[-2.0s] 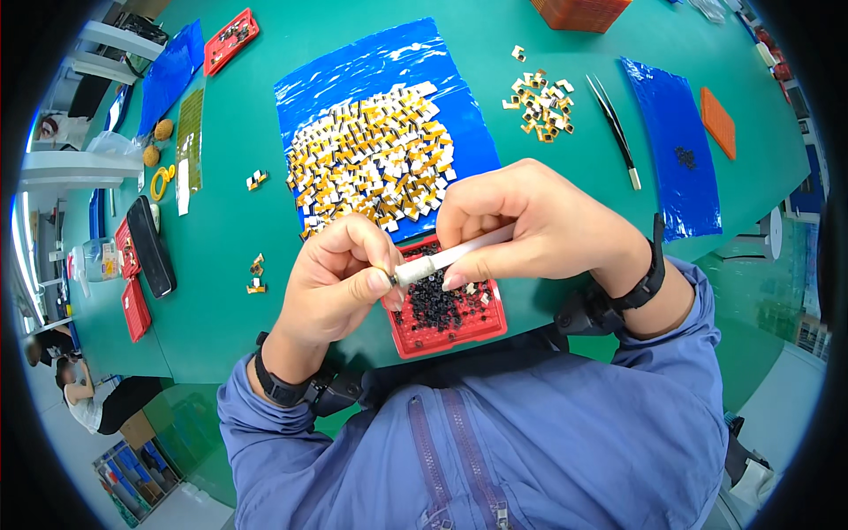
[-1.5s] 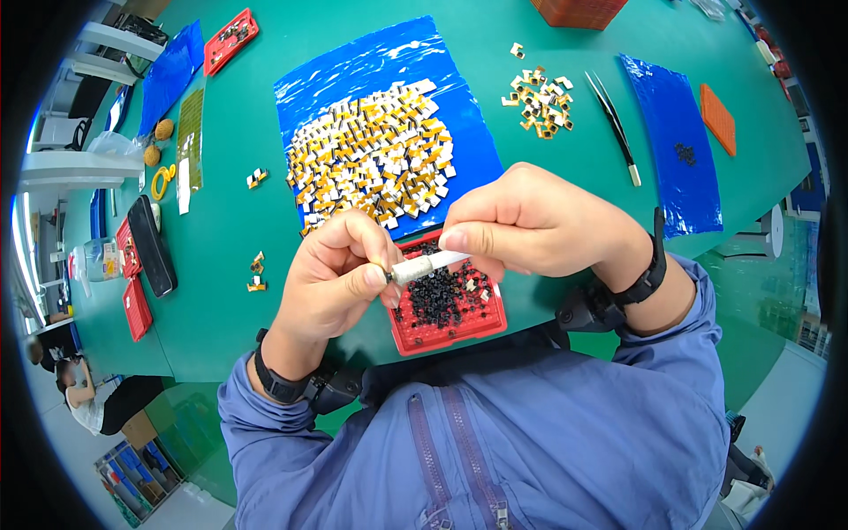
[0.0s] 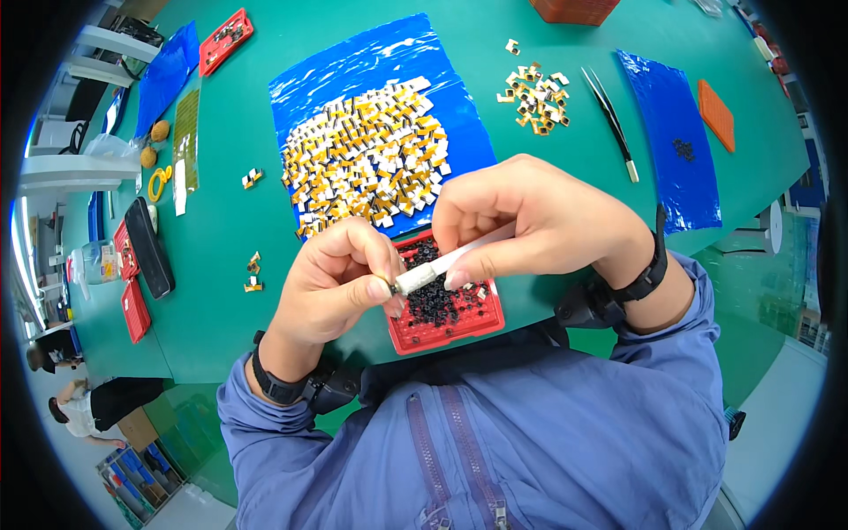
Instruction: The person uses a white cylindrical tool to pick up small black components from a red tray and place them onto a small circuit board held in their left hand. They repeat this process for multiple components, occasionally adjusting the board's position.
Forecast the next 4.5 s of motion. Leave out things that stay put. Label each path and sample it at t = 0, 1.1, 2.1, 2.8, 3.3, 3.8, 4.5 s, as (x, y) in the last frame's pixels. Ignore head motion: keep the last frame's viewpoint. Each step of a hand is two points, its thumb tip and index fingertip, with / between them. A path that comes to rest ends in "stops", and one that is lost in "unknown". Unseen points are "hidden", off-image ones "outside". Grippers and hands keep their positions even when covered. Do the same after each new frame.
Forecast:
white cylindrical tool: (450, 258) (436, 236) (443, 282) (520, 65) (529, 60) (508, 95) (422, 249)
small gold flex circuit module: (395, 288) (415, 317) hidden hidden hidden hidden hidden
small gold flex circuit module: (254, 258) (254, 258) (254, 258) (254, 258) (254, 258) (236, 248) (377, 259)
left hand: (380, 285)/(373, 275) (401, 329)/(400, 321) (411, 293)/(410, 282) (285, 223)/(271, 201) (252, 266)/(243, 254) (240, 255)/(237, 254) (352, 247)/(372, 241)
right hand: (450, 270)/(455, 263) (454, 242)/(468, 229) (444, 303)/(435, 278) (525, 77)/(530, 72) (522, 80)/(535, 76) (499, 112)/(509, 107) (445, 240)/(452, 253)

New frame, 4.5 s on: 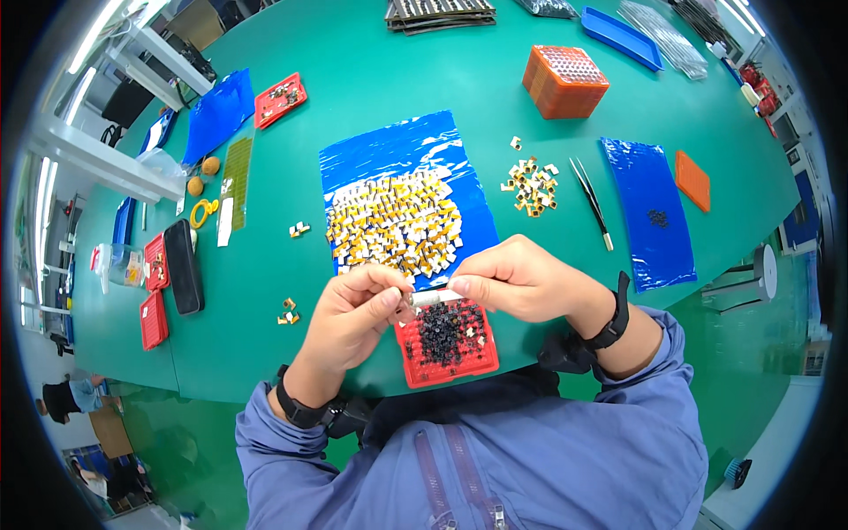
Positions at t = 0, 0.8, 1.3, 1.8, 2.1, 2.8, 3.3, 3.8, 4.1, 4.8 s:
white cylindrical tool: (439, 297) (441, 305) (459, 301) (460, 303) (448, 313) (472, 306) (460, 272) (457, 274) (456, 274) (471, 257)
small gold flex circuit module: (407, 299) (411, 311) (414, 316) (413, 318) (414, 322) (425, 333) (429, 344) (428, 353) stops
left hand: (388, 291)/(402, 288) (401, 311)/(399, 302) (403, 314)/(402, 307) (405, 316)/(402, 310) (406, 321)/(403, 314) (414, 334)/(409, 328) (421, 348)/(418, 345) (417, 365)/(419, 356) stops
right hand: (456, 290)/(460, 302) (458, 312)/(461, 305) (461, 311)/(463, 304) (464, 304)/(463, 301) (465, 305)/(466, 304) (475, 320)/(479, 305) (465, 278)/(476, 271) (468, 281)/(474, 271) (467, 281)/(473, 272) (463, 272)/(472, 263)

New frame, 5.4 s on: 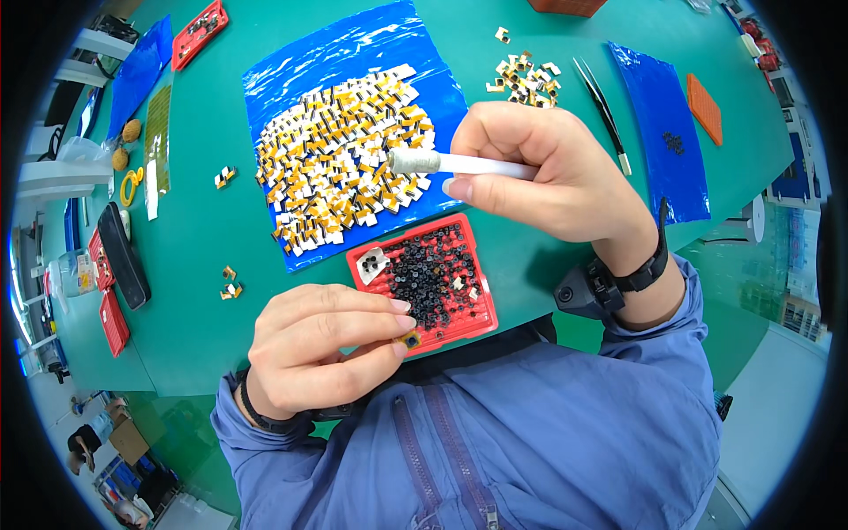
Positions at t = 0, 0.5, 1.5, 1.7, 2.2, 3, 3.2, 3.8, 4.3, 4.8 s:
white cylindrical tool: (461, 164) (461, 172) (461, 152) (463, 130) (458, 121) (470, 129) (461, 169) (413, 264) (441, 250) (416, 269)
small gold flex circuit module: (409, 342) (412, 345) (360, 241) (351, 222) (361, 217) hidden hidden hidden hidden hidden
small gold flex circuit module: (225, 295) (225, 295) hidden hidden hidden hidden (220, 277) (370, 277) (377, 286) (376, 288)
left hand: (400, 348)/(398, 352) (399, 360)/(397, 353) (341, 252)/(335, 244) (338, 228)/(328, 224) (343, 223)/(333, 207) (221, 279)/(216, 273) (216, 278)/(212, 271) (347, 276)/(346, 261) (357, 287)/(356, 273) (360, 288)/(356, 275)
right hand: (458, 193)/(468, 181) (456, 199)/(470, 188) (457, 179)/(467, 173) (454, 156)/(463, 157) (451, 143)/(462, 147) (462, 152)/(471, 152) (457, 194)/(462, 184) (441, 258)/(447, 268) (439, 263)/(443, 248) (447, 268)/(452, 256)

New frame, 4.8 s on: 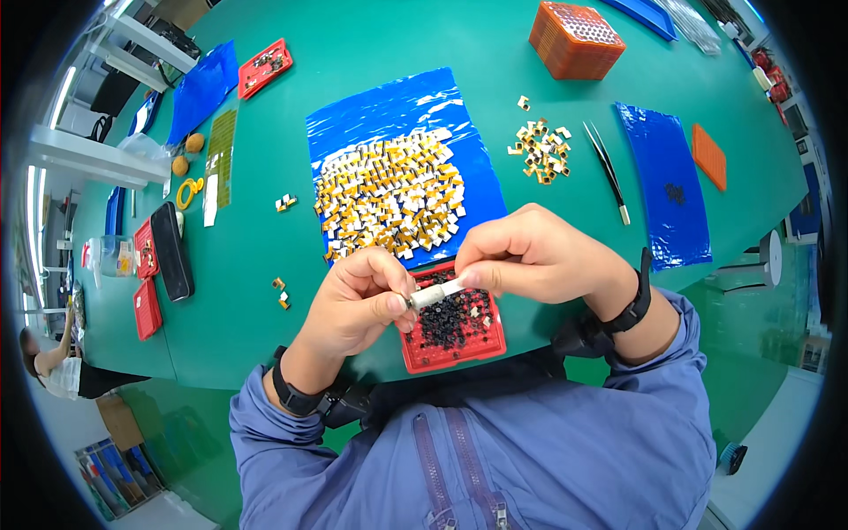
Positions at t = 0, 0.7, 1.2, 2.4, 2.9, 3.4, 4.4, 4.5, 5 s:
white cylindrical tool: (441, 290) (442, 294) (445, 301) (464, 237) (458, 234) (458, 232) (466, 215) (469, 215) (468, 230)
small gold flex circuit module: (408, 302) (410, 308) (417, 315) (437, 352) (438, 357) (437, 351) (412, 235) (409, 229) hidden
small gold flex circuit module: (284, 299) (284, 299) (284, 299) (284, 299) (284, 299) (284, 299) (284, 299) (284, 299) (280, 282)
left hand: (396, 299)/(394, 290) (400, 302)/(393, 294) (408, 312)/(398, 302) (426, 361)/(427, 357) (432, 369)/(428, 362) (426, 353)/(424, 346) (406, 245)/(397, 226) (399, 240)/(388, 221) (287, 292)/(279, 290)
right hand: (465, 290)/(470, 283) (469, 290)/(471, 278) (472, 298)/(475, 287) (472, 247)/(477, 234) (469, 242)/(481, 234) (474, 241)/(481, 230) (471, 221)/(483, 219) (473, 219)/(485, 219) (476, 234)/(488, 233)

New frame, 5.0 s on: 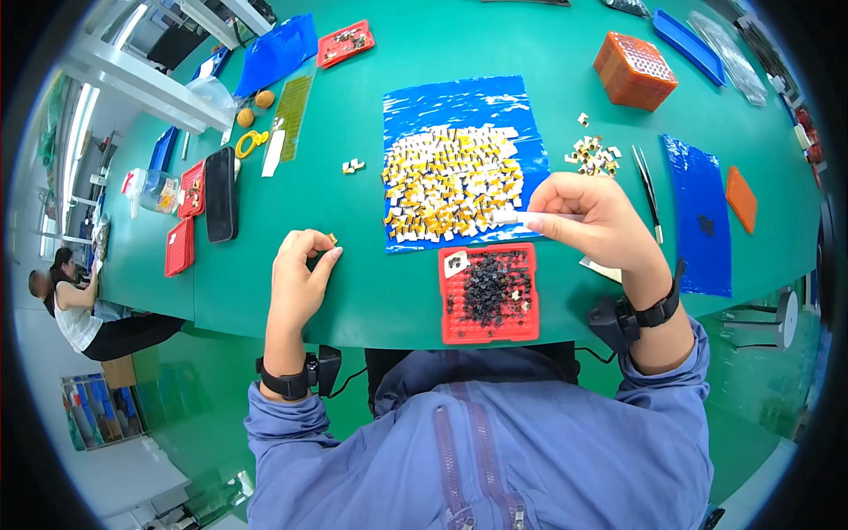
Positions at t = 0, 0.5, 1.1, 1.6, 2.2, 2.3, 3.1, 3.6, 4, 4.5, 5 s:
white cylindrical tool: (523, 217) (509, 246) (517, 267) (534, 259) (506, 265) (528, 258) (524, 275) (545, 258) (541, 265) (538, 276) (512, 287)
small gold flex circuit module: (331, 240) (482, 247) (493, 268) (492, 267) (481, 264) (480, 265) (481, 282) (491, 292) (490, 301) (492, 304) (488, 298)
left hand: (335, 252)/(327, 248) (474, 246)/(477, 241) (485, 265)/(482, 261) (481, 262)/(480, 260) (471, 260)/(468, 256) (471, 261)/(467, 256) (474, 283)/(467, 272) (482, 294)/(476, 285) (483, 307)/(482, 293) stops
right hand: (530, 222)/(540, 224) (526, 240)/(525, 251) (531, 279)/(531, 273) (532, 259)/(528, 265) (530, 265)/(531, 266) (531, 257)/(531, 260) (527, 279)/(527, 277) (542, 274)/(547, 260) (540, 280)/(539, 271) (536, 283)/(534, 279) (532, 289)/(539, 280)

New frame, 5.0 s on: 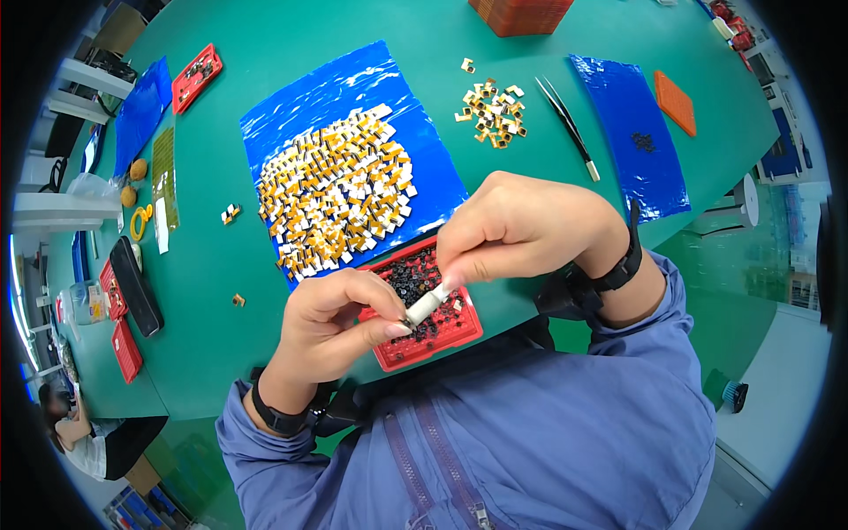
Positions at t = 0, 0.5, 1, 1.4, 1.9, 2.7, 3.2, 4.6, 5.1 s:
white cylindrical tool: (429, 302) (460, 268) (454, 253) (509, 200) (547, 254) (557, 404) (537, 410) (521, 402) (530, 404)
flat blade with white wrapped handle: hidden hidden hidden hidden (534, 219) (480, 368) (466, 370) stops
small gold flex circuit module: (407, 325) (421, 328) (420, 341) (426, 345) (428, 357) stops
left hand: (401, 331)/(394, 319) (404, 333)/(407, 328) (404, 350)/(409, 346) (409, 351)/(415, 354) (414, 361)/(416, 366) (413, 359)/(423, 371) (413, 367)/(425, 369) stops
right hand: (453, 300)/(461, 281) (464, 286)/(466, 268) (454, 272)/(451, 247) (491, 230)/(487, 200) (566, 246)/(561, 221) (513, 381)/(489, 354) (496, 388)/(475, 358) (511, 365)/(485, 342) (500, 381)/(482, 355)

